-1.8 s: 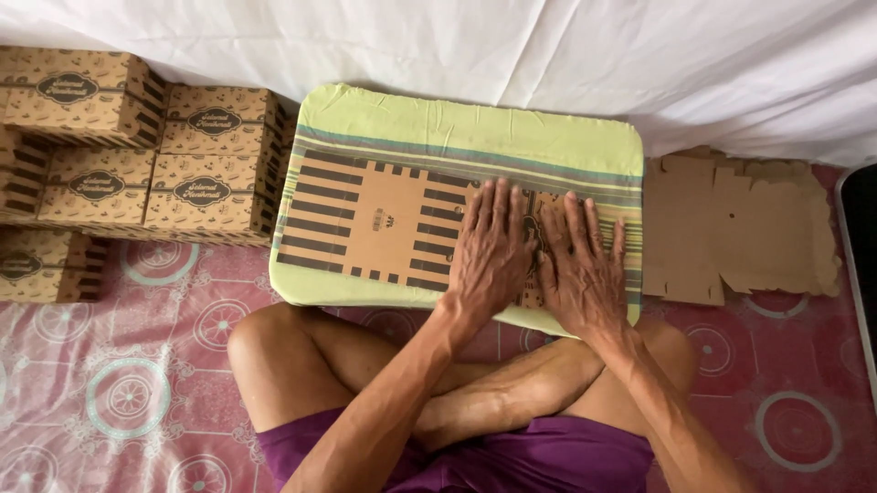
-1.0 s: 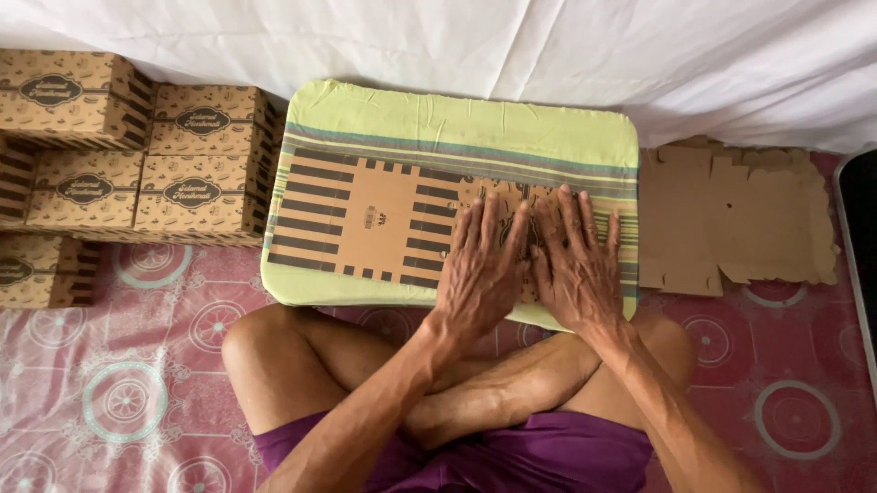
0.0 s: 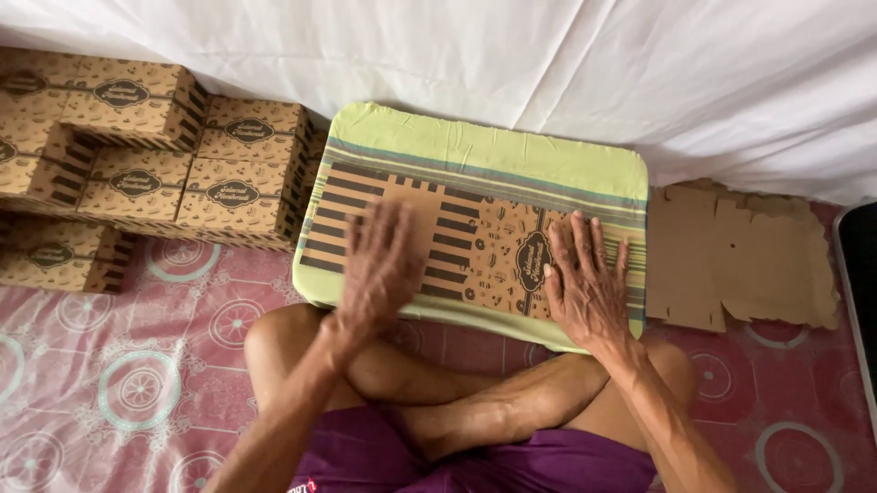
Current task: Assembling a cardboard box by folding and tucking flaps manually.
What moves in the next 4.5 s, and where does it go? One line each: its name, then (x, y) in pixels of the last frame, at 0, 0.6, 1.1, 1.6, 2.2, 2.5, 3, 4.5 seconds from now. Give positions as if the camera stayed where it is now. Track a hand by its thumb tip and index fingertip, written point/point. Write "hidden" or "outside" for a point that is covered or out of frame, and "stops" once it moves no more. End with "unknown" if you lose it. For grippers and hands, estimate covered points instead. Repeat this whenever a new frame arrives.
printed brown cardboard folding box: (455, 244) (448, 240) (456, 246) (461, 245) (459, 238) (464, 234) (472, 230) (465, 281)
left hand: (415, 248)/(411, 206) (412, 244)/(404, 196) (399, 237)/(386, 193) (376, 259)/(363, 218) (419, 292)/(426, 250) (426, 271)/(429, 256) (428, 241)/(439, 239) (411, 251)/(416, 260)
right hand: (550, 268)/(552, 224) (426, 245)/(437, 200) (537, 255)/(569, 209) (553, 313)/(562, 260) (561, 307)/(551, 289) (583, 282)/(575, 271) (590, 286)/(604, 258) (619, 283)/(616, 273)

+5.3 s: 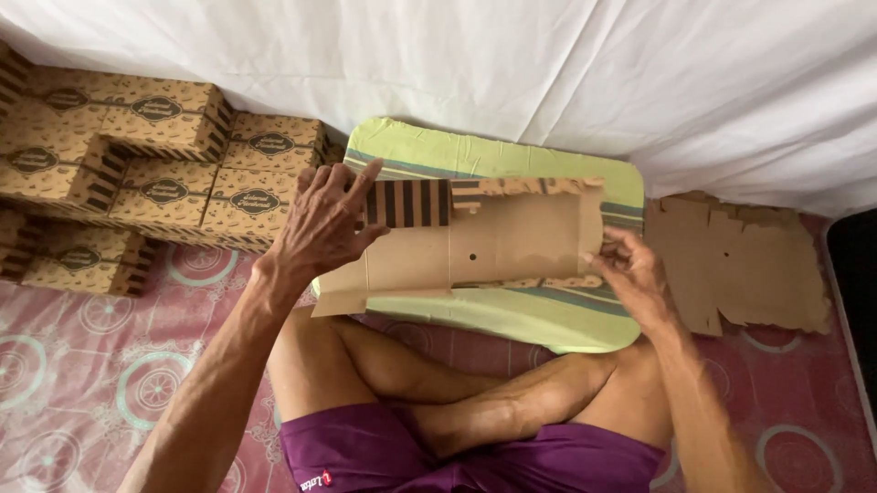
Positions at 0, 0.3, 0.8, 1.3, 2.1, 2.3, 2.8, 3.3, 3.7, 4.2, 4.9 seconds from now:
printed brown cardboard folding box: (463, 242) (465, 247) (480, 226) (477, 219) (477, 225) (478, 223) (476, 229) (471, 228) (470, 227) (478, 232) (480, 224)
left hand: (384, 229)/(377, 162) (392, 255)/(379, 190) (435, 291)/(400, 243) (447, 293)/(409, 257) (448, 283)/(408, 242) (444, 282)/(409, 243) (417, 263)/(413, 259) (376, 267)/(355, 236) (396, 298)/(361, 253) (413, 316)/(387, 272) (433, 268)/(392, 232)
right hand: (587, 262)/(601, 231) (584, 227)/(583, 213) (551, 124)/(543, 114) (517, 178)/(517, 159) (498, 256)/(529, 234) (507, 261)/(533, 241) (532, 276)/(546, 250) (536, 285)/(558, 251) (507, 337)/(508, 309) (513, 345)/(517, 321) (555, 278)/(558, 283)

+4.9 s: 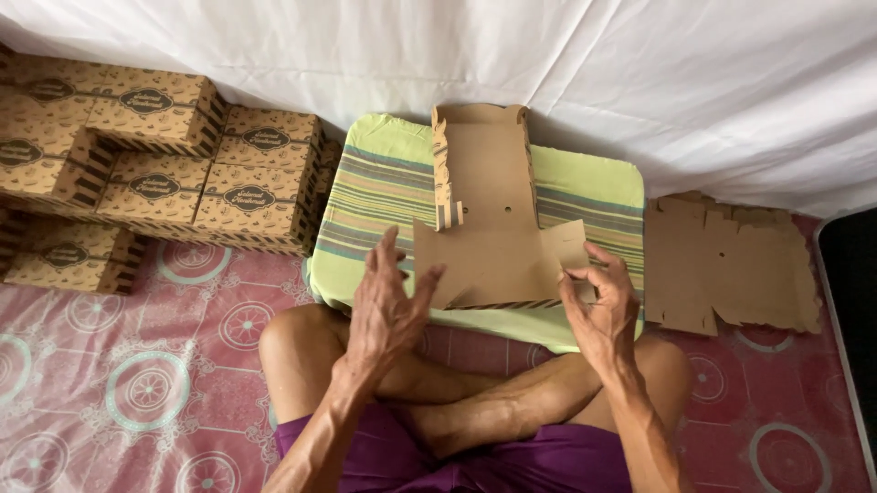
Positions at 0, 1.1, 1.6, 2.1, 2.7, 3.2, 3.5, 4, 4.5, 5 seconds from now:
printed brown cardboard folding box: (486, 219) (494, 212) (492, 212) (490, 214) (487, 216) (486, 217) (486, 217) (490, 217) (491, 215) (498, 203)
left hand: (439, 264)/(396, 226) (488, 272)/(445, 252) (443, 267)/(430, 264) (459, 303)/(443, 289) (468, 301)/(451, 292) (471, 302)/(462, 299) (473, 300)/(464, 298) (463, 299)/(467, 315) (478, 297)/(477, 309) (448, 257)/(453, 271)
right hand: (561, 275)/(564, 280) (476, 312)/(478, 291) (475, 297)/(475, 289) (482, 296)/(482, 267) (482, 296)/(485, 264) (491, 295)/(481, 290) (491, 303)/(480, 298) (491, 299)/(480, 296) (500, 282)/(488, 278) (481, 209)/(479, 202)

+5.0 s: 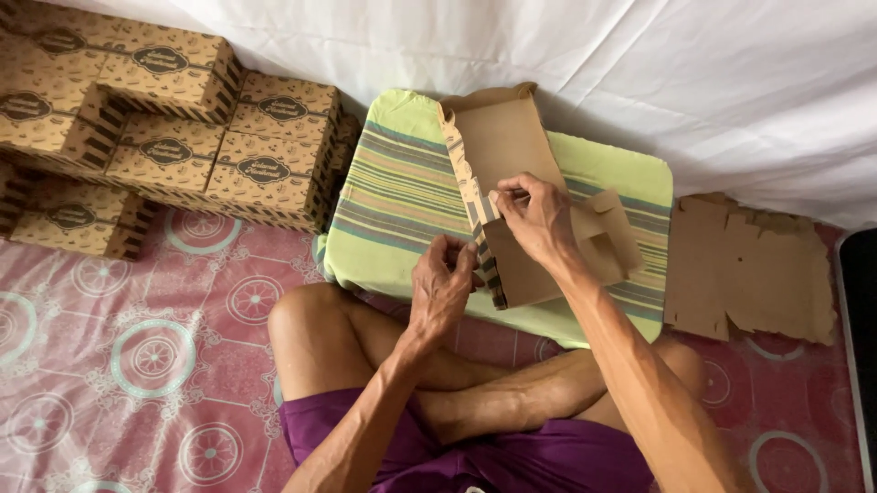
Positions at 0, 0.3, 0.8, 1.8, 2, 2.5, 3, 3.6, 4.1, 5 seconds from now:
printed brown cardboard folding box: (521, 192) (520, 191) (532, 206) stops
left hand: (468, 244)/(471, 259) (487, 239)/(473, 254) (480, 246)/(475, 255) (481, 240)/(480, 224) (470, 244)/(470, 221) (467, 249)/(454, 239) (475, 242)/(456, 240) (476, 241)/(458, 238) (475, 247)/(457, 243) (485, 247)/(470, 245)
right hand: (501, 197)/(499, 190) (488, 203)/(484, 197) (499, 248)/(497, 242) (500, 244)/(494, 242) (499, 242)/(497, 242) (500, 244)/(499, 246) (497, 240)/(496, 240) stops

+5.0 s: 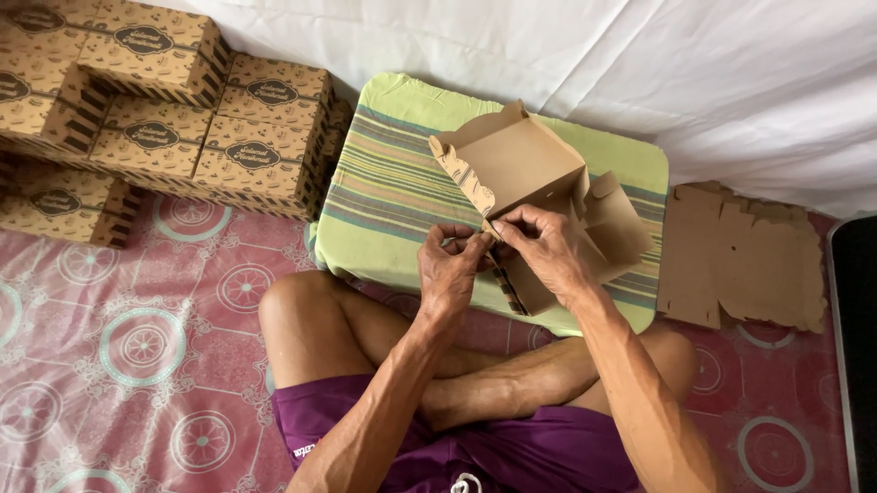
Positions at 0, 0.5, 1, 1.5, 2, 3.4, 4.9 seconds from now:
printed brown cardboard folding box: (536, 199) (539, 198) (539, 199) (535, 199) (540, 194) (485, 179) (485, 176)
left hand: (486, 236)/(470, 234) (463, 232)/(476, 249) (475, 243)/(490, 246) (468, 246)/(484, 246) (445, 233)/(458, 238) (490, 248)/(481, 245) (507, 256)/(495, 263)
right hand: (492, 227)/(493, 230) (494, 228)/(494, 233) (508, 237)/(504, 238) (488, 234)/(502, 239) (483, 222)/(492, 231) (534, 263)/(525, 266) (515, 264)/(514, 268)

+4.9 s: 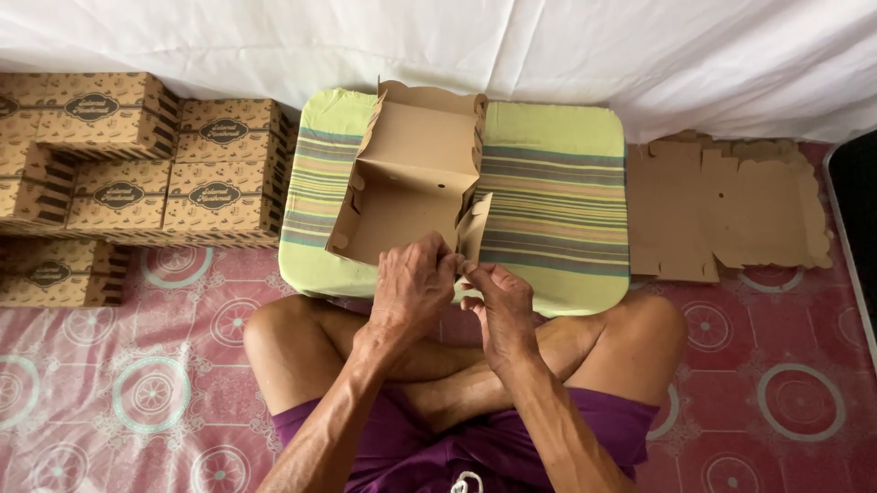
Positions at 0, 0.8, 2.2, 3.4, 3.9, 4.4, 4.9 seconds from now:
left hand: (454, 260)/(444, 269) (466, 253)/(449, 262) (457, 197)/(452, 205) (460, 204)/(456, 212) (461, 198)/(458, 206) (457, 196)/(458, 205) (369, 180)/(361, 183)
right hand: (463, 267)/(463, 272) (483, 264)/(476, 264) (481, 200)/(487, 186) (479, 204)/(487, 190) (473, 201)/(482, 187) (490, 195)/(483, 195) (465, 206)/(479, 229)

